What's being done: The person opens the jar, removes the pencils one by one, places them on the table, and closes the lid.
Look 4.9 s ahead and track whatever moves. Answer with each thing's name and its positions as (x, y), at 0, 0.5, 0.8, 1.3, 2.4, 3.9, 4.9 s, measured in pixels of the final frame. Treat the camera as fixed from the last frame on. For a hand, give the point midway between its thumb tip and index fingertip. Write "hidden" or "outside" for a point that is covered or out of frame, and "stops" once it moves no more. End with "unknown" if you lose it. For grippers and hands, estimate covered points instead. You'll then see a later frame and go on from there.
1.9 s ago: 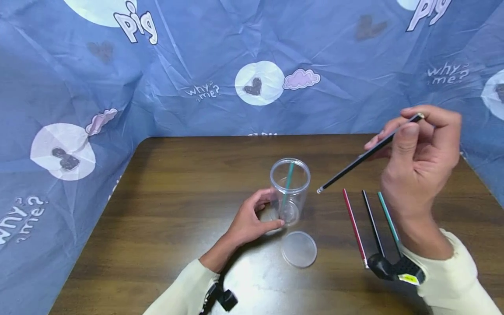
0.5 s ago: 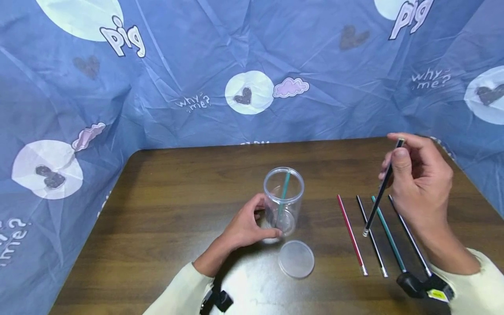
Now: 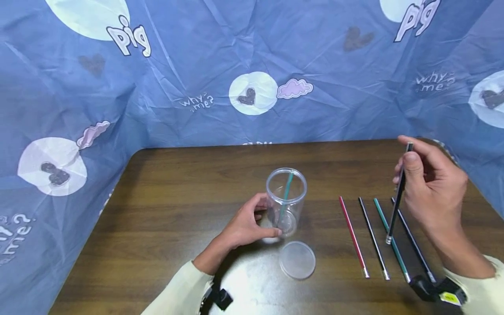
black pencil: (399, 193) (415, 197) (422, 198) (439, 213) (440, 236) (433, 240) (408, 204)
right hand: (392, 146) (399, 153) (403, 156) (417, 168) (414, 193) (400, 199) (380, 181)

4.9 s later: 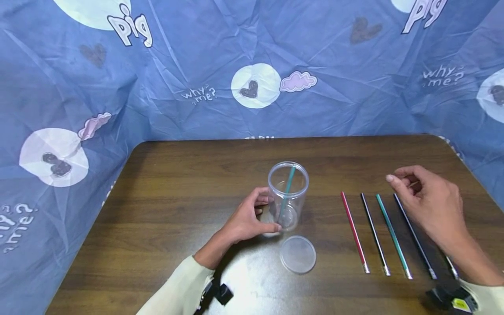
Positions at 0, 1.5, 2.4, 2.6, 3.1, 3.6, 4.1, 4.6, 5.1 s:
right hand: (383, 177) (290, 171) (288, 175) (289, 176) (281, 173) (279, 172) (279, 165) (282, 164) (289, 168)

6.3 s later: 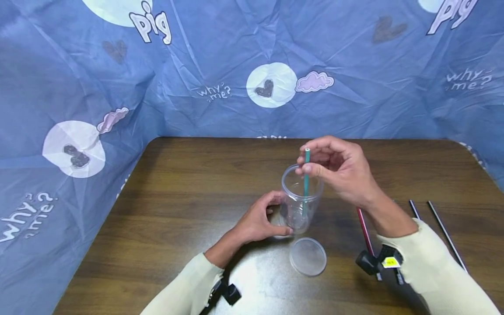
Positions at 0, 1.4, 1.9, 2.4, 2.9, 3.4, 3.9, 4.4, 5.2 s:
teal pencil: (306, 186) (330, 153) (357, 135) (381, 124) (410, 133) (450, 151) (478, 170) (487, 211) (502, 248)
right hand: (298, 160) (331, 118) (368, 94) (403, 77) (429, 83) (461, 96) (481, 115) (463, 152) (467, 192)

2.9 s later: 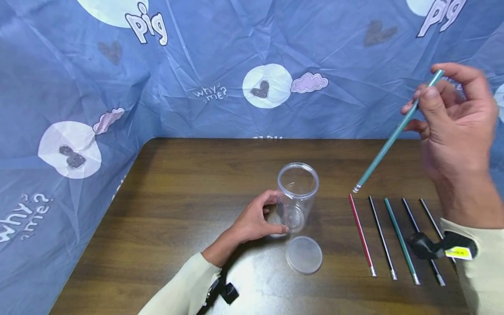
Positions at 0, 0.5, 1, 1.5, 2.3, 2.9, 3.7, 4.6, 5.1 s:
teal pencil: (398, 131) (437, 149) (464, 168) (474, 207) (490, 242) (479, 243) (475, 247) stops
right hand: (418, 84) (448, 97) (468, 115) (452, 151) (456, 189) (447, 195) (439, 205) (442, 206) (438, 193)

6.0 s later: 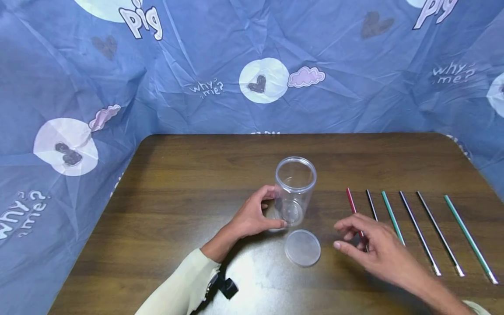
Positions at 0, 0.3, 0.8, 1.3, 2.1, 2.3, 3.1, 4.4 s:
translucent round jar lid: (302, 248) (302, 248) (302, 249) (304, 251) (335, 205) (331, 189) (298, 172) (297, 175)
right hand: (329, 233) (302, 252) (294, 249) (296, 251) (328, 203) (326, 190) (298, 174) (294, 178)

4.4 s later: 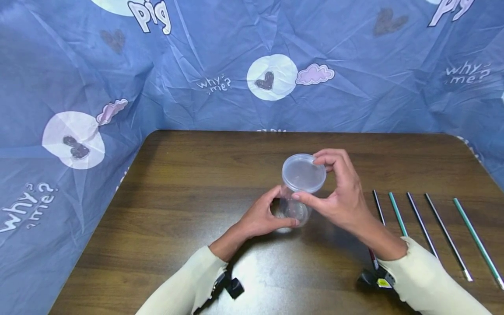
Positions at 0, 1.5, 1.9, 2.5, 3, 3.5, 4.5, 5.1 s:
right hand: (301, 177) (305, 168) (304, 173) (304, 172) (304, 166) (299, 171) (310, 165) (305, 170)

